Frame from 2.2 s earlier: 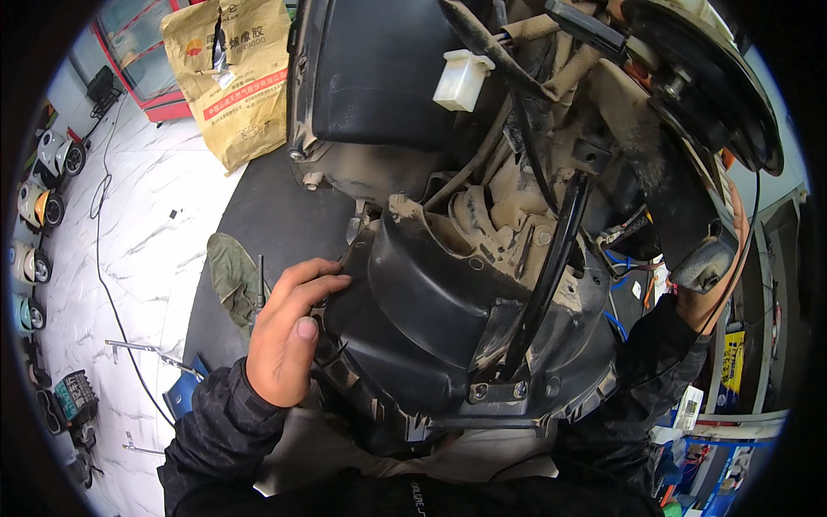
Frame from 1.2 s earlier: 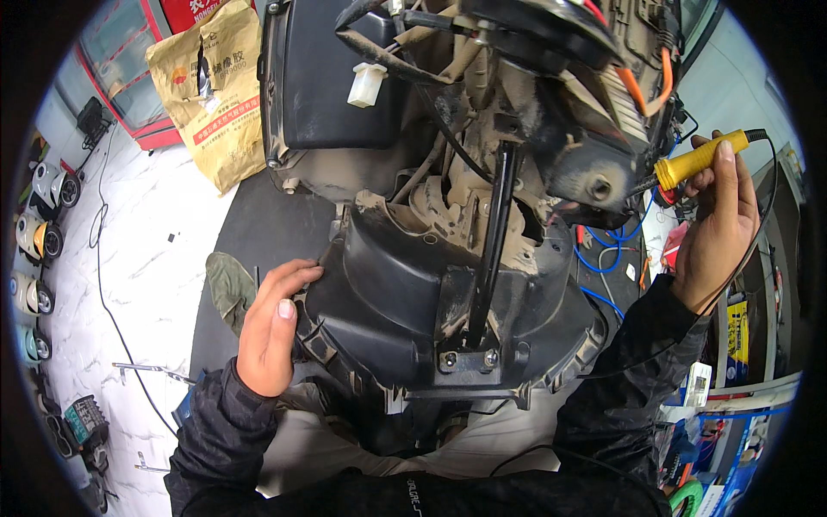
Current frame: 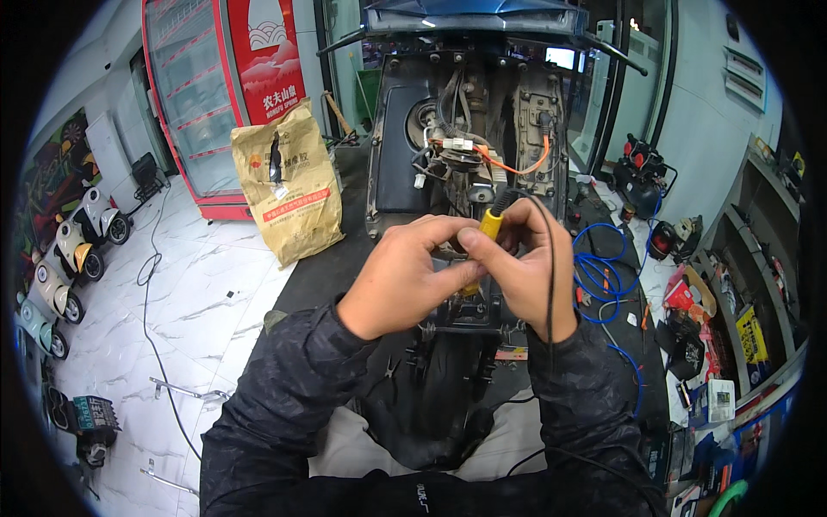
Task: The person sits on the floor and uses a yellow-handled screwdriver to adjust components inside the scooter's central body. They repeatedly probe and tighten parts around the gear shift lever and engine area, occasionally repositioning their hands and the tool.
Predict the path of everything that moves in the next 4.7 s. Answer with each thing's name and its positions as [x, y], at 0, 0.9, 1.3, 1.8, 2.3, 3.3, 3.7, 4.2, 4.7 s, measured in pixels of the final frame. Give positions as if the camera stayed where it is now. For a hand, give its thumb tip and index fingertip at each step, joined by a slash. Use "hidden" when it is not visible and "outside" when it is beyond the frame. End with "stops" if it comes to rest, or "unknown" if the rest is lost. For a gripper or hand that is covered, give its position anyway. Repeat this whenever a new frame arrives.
yellow-handled corded soldering iron: [488, 233] [380, 178] [393, 182] [389, 185] [384, 187] [402, 169] [412, 181] [416, 178] [399, 176]
left hand: [473, 266]/[470, 228] [378, 172]/[376, 160] [390, 174]/[386, 161] [381, 174]/[378, 163] [373, 172]/[370, 159] [390, 170]/[390, 153] [411, 166]/[409, 156] [412, 163]/[409, 155] [399, 165]/[399, 156]
right hand: [465, 234]/[488, 226] [402, 412]/[393, 393] [414, 423]/[408, 405] [427, 422]/[427, 405] [428, 421]/[421, 405] [440, 404]/[426, 389] [452, 414]/[432, 394] [438, 401]/[450, 395] [426, 326]/[419, 301]

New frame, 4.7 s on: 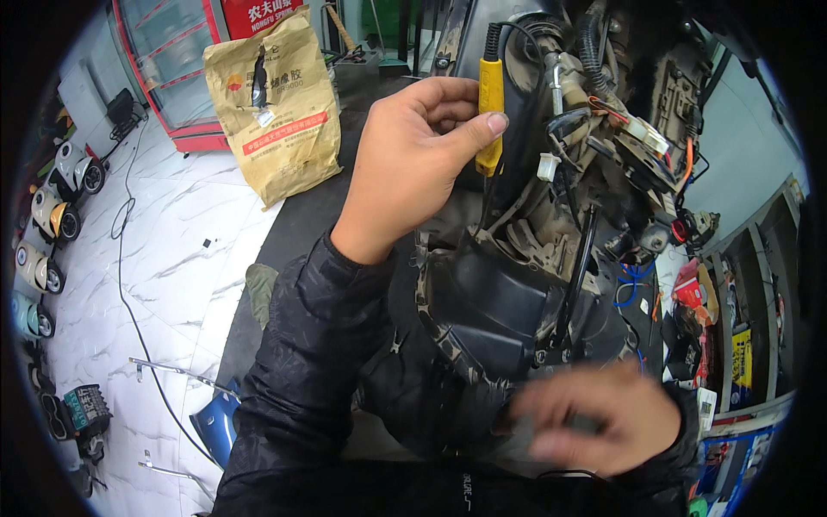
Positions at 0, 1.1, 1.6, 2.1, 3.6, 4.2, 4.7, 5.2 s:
yellow-handled corded soldering iron: [490, 137] [511, 158] [503, 136] [507, 129] [526, 144] [527, 146] stops
left hand: [500, 119]/[490, 97] [523, 145]/[503, 114] [516, 104]/[506, 94] [522, 97]/[506, 87] [541, 112]/[532, 104] [545, 112]/[540, 107] [540, 119]/[529, 112] [549, 123]/[537, 115]
right hand: [537, 447]/[527, 403] [627, 335]/[570, 324] [579, 358]/[553, 294] [548, 377]/[538, 304] [469, 352]/[447, 317] stops

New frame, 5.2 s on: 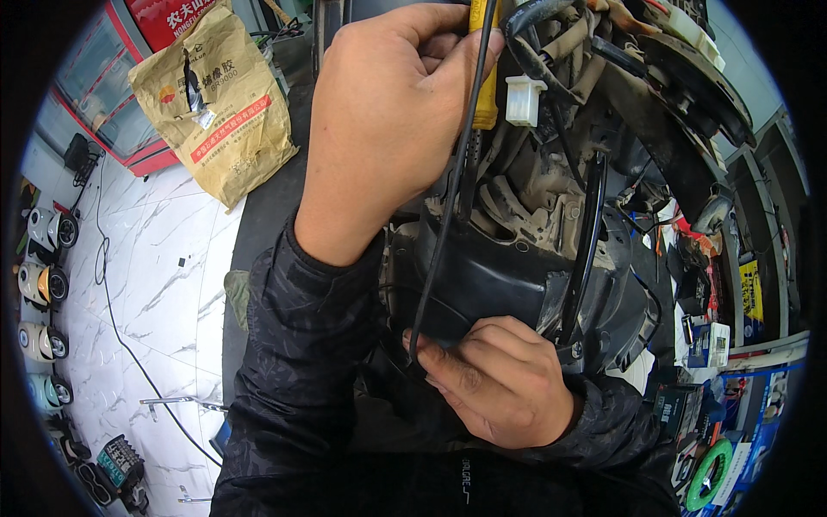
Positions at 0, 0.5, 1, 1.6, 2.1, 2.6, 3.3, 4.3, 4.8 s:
yellow-handled corded soldering iron: [487, 83] [486, 85] [487, 87] [485, 89] [486, 94] [485, 95] [468, 59] [468, 74] [467, 73]
left hand: [510, 35]/[492, 30] [504, 39]/[486, 35] [502, 51]/[482, 38] [496, 53]/[472, 44] [489, 65]/[467, 43] [488, 56]/[467, 42] [486, 4]/outside [479, 24]/[457, 13] [479, 30]/[459, 20]

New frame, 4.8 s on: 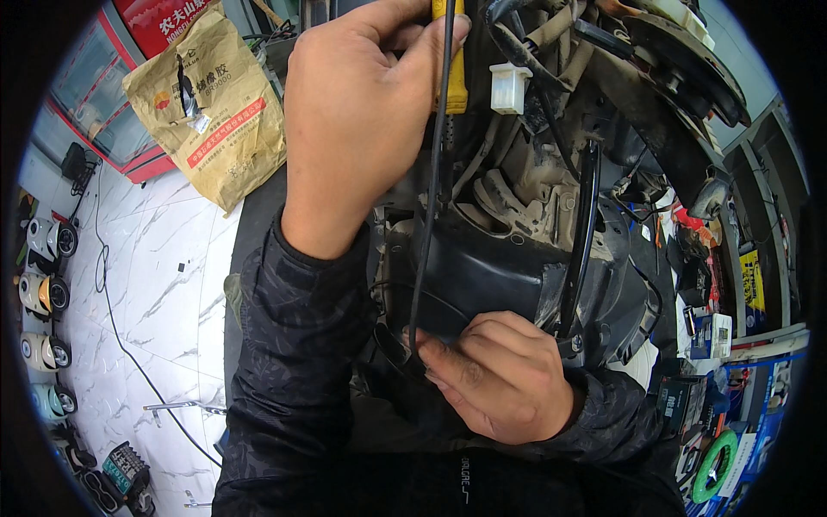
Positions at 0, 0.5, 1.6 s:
left hand: [464, 23]/[445, 15] [467, 23]/[453, 19] [469, 29]/[453, 31]

